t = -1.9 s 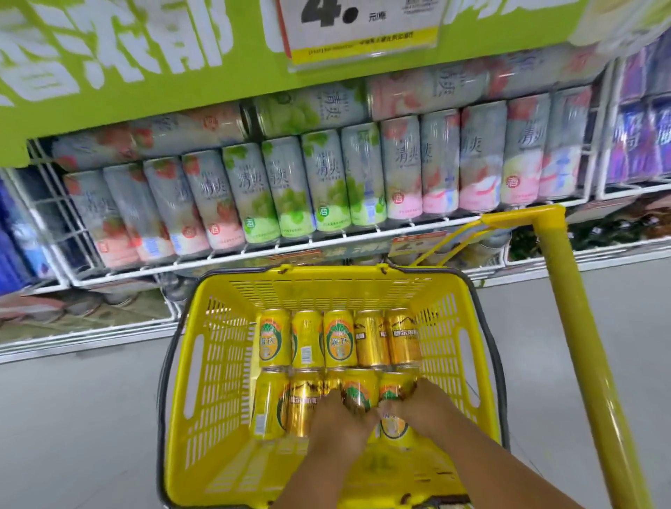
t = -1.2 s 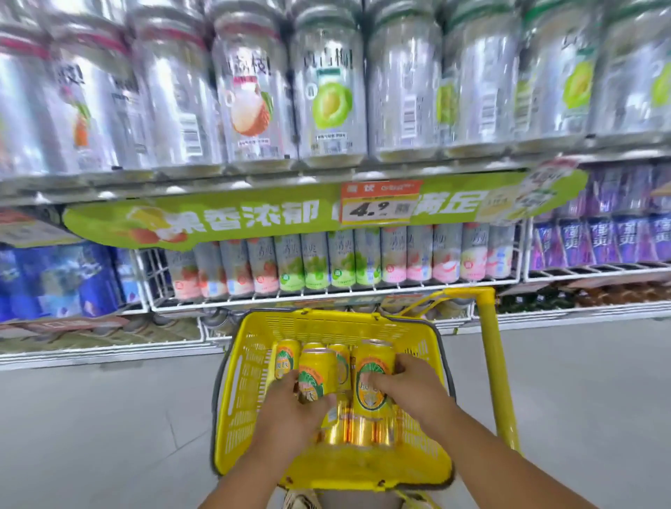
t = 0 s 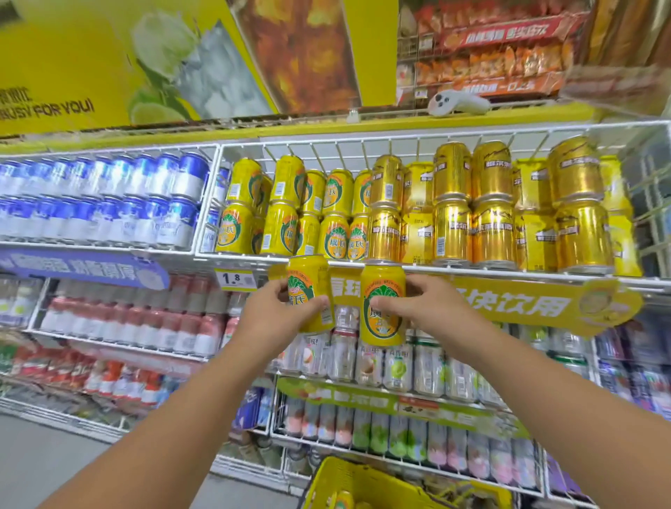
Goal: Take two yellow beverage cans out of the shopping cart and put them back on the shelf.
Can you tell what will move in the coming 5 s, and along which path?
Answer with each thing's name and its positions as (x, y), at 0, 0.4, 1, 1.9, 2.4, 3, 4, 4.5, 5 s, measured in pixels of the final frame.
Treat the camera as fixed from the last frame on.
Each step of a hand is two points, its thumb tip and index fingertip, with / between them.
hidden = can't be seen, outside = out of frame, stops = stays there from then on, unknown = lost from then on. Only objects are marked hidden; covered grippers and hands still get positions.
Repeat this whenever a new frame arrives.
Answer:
yellow beverage can: (309, 294) (255, 232) (247, 221) (264, 230) (262, 231) stops
yellow beverage can: (383, 304) (336, 237) (307, 203) (277, 169) (267, 169) (256, 172) (267, 178) stops
left hand: (325, 296)/(305, 291) (266, 230)/(242, 227) (254, 217)/(235, 221) (269, 232)/(246, 229) (259, 231)/(241, 226) (243, 220)/(235, 210) (246, 247)/(245, 222) (259, 267)/(255, 232) (302, 339)/(292, 294)
right hand: (372, 302)/(379, 292) (321, 229)/(332, 228) (275, 188)/(310, 195) (252, 158)/(278, 163) (234, 156)/(269, 160) (242, 166)/(253, 169) (284, 196)/(305, 178) (279, 242)/(298, 209) (336, 352)/(349, 306)

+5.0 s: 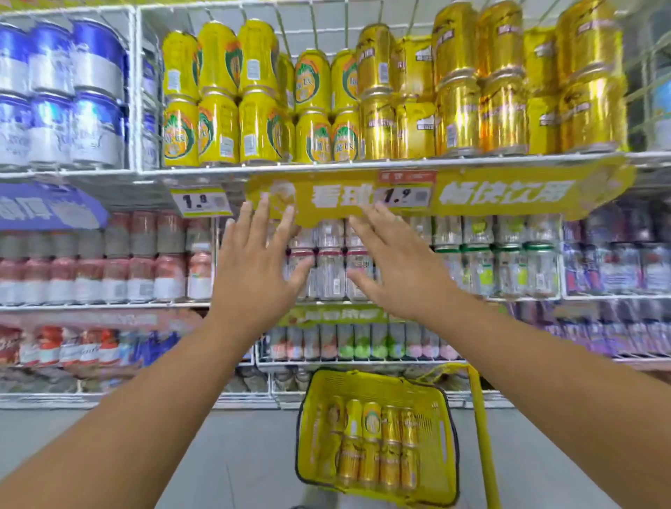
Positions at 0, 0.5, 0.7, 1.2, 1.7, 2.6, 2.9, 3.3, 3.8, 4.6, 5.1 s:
yellow beverage can: (329, 457) (329, 457) (329, 457) (329, 457) (329, 457) (325, 441) (331, 437) (331, 432) (328, 388) (302, 272) (290, 152)
yellow beverage can: (335, 415) (335, 415) (335, 415) (335, 415) (335, 415) (327, 409) (333, 404) (352, 397) (372, 382) (406, 282) (391, 136)
left hand: (307, 258)/(285, 209) (359, 345)/(339, 304) (357, 376)/(337, 339) (343, 430)/(325, 402) (345, 442)/(322, 414) (330, 449)/(324, 448) (342, 444)/(329, 442) (342, 438)/(329, 433) (338, 391)/(331, 391) (324, 271)/(301, 271) (319, 135)/(280, 149)
right hand: (350, 267)/(356, 216) (388, 351)/(396, 306) (377, 379)/(387, 339) (350, 415)/(361, 384) (334, 418)/(345, 396) (315, 416)/(330, 416) (322, 405)/(337, 410) (341, 402)/(353, 399) (362, 386)/(370, 383) (396, 288)/(400, 285) (361, 120)/(375, 144)

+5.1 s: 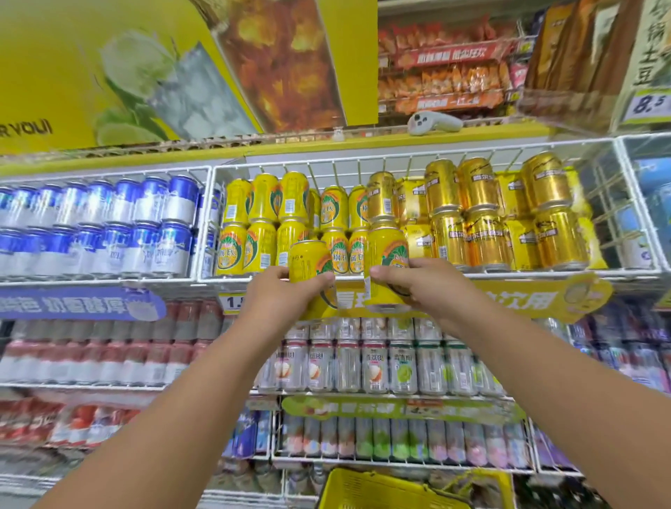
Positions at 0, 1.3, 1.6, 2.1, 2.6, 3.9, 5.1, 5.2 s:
yellow beverage can: (312, 278) (321, 244) stops
yellow beverage can: (387, 269) (354, 242) (353, 244) stops
left hand: (334, 268)/(306, 273) (337, 240)/(308, 245) (332, 251)/(311, 248) (329, 256)/(312, 253) (319, 263)/(315, 249) (361, 468)/(348, 415) outside outside
right hand: (363, 263)/(378, 268) (333, 246)/(369, 243) (334, 248)/(365, 251) (340, 253)/(362, 246) (350, 257)/(368, 235) (381, 480)/(393, 422) outside outside

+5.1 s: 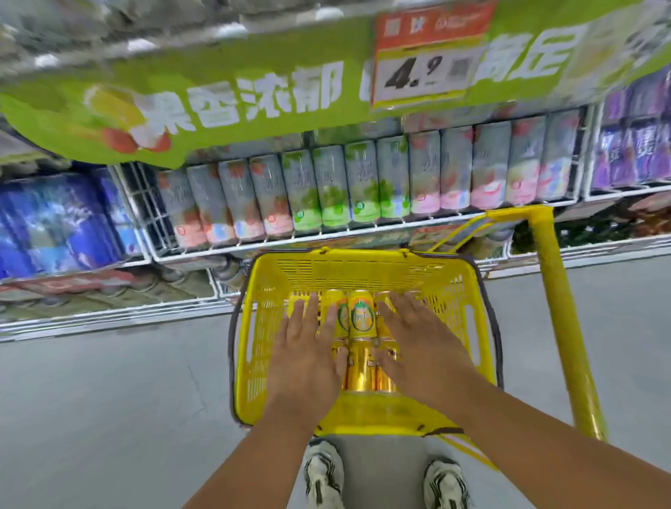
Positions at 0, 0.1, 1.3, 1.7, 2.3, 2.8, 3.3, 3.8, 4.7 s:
yellow beverage can: (334, 313) (334, 313) (328, 308) (319, 306) (297, 270) hidden hidden hidden hidden
yellow beverage can: (362, 314) (362, 314) (353, 307) (352, 307) (369, 272) hidden hidden hidden hidden
left hand: (341, 349)/(329, 310) (342, 351)/(330, 314) (344, 313)/(324, 319) (334, 316)/(321, 318) (327, 287)/(297, 278) unknown
right hand: (375, 345)/(381, 297) (369, 343)/(377, 299) (338, 310)/(360, 305) (338, 306)/(353, 302) (347, 275)/(368, 259) unknown

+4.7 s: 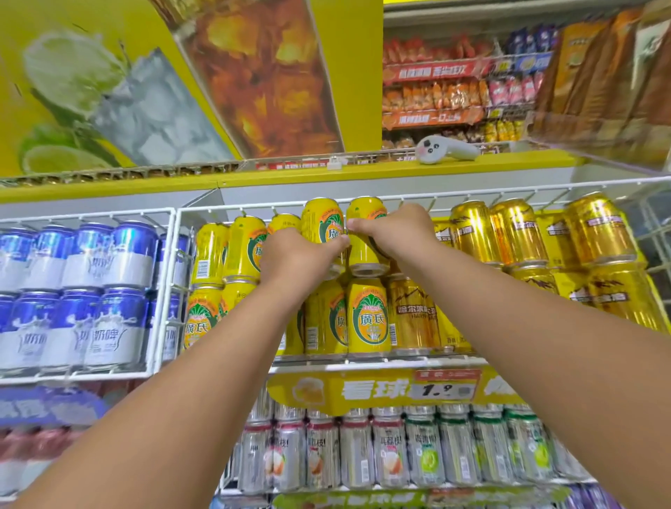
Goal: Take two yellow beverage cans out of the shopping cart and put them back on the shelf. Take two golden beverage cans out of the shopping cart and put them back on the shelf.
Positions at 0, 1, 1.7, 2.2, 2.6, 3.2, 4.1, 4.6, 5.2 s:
left hand: (348, 231)/(316, 252) (344, 247)/(301, 240) (335, 285)/(320, 247) (372, 340)/(347, 290) (406, 433)/(380, 369) outside outside outside outside
right hand: (346, 216)/(384, 221) (338, 229)/(380, 228) (365, 278)/(378, 243) (404, 349)/(410, 286) (432, 435)/(434, 358) outside outside outside outside

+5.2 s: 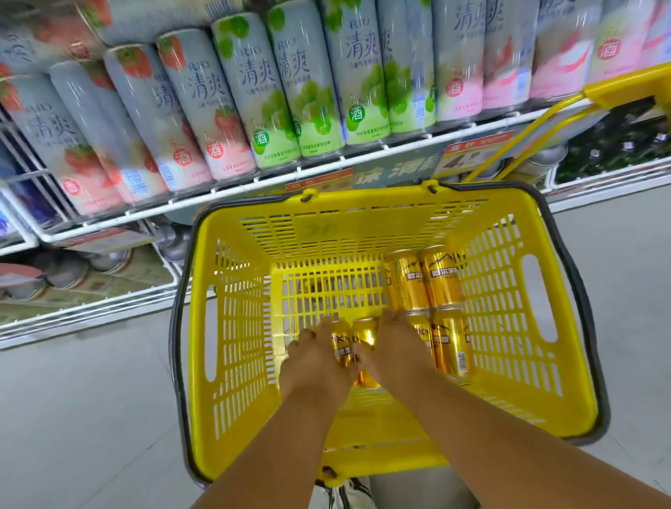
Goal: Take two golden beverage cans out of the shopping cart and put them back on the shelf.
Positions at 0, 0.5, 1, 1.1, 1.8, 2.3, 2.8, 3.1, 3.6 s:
golden beverage can: (338, 348) (327, 350) (313, 330) (306, 327) hidden hidden hidden hidden hidden
golden beverage can: (368, 349) (364, 350) (370, 319) (390, 306) hidden hidden hidden hidden hidden
left hand: (360, 352)/(322, 312) (354, 347)/(318, 343) (348, 340)/(310, 319) (351, 336)/(305, 312) unknown
right hand: (355, 342)/(385, 312) (343, 344)/(366, 331) (342, 311)/(366, 269) (351, 293)/(377, 249) unknown

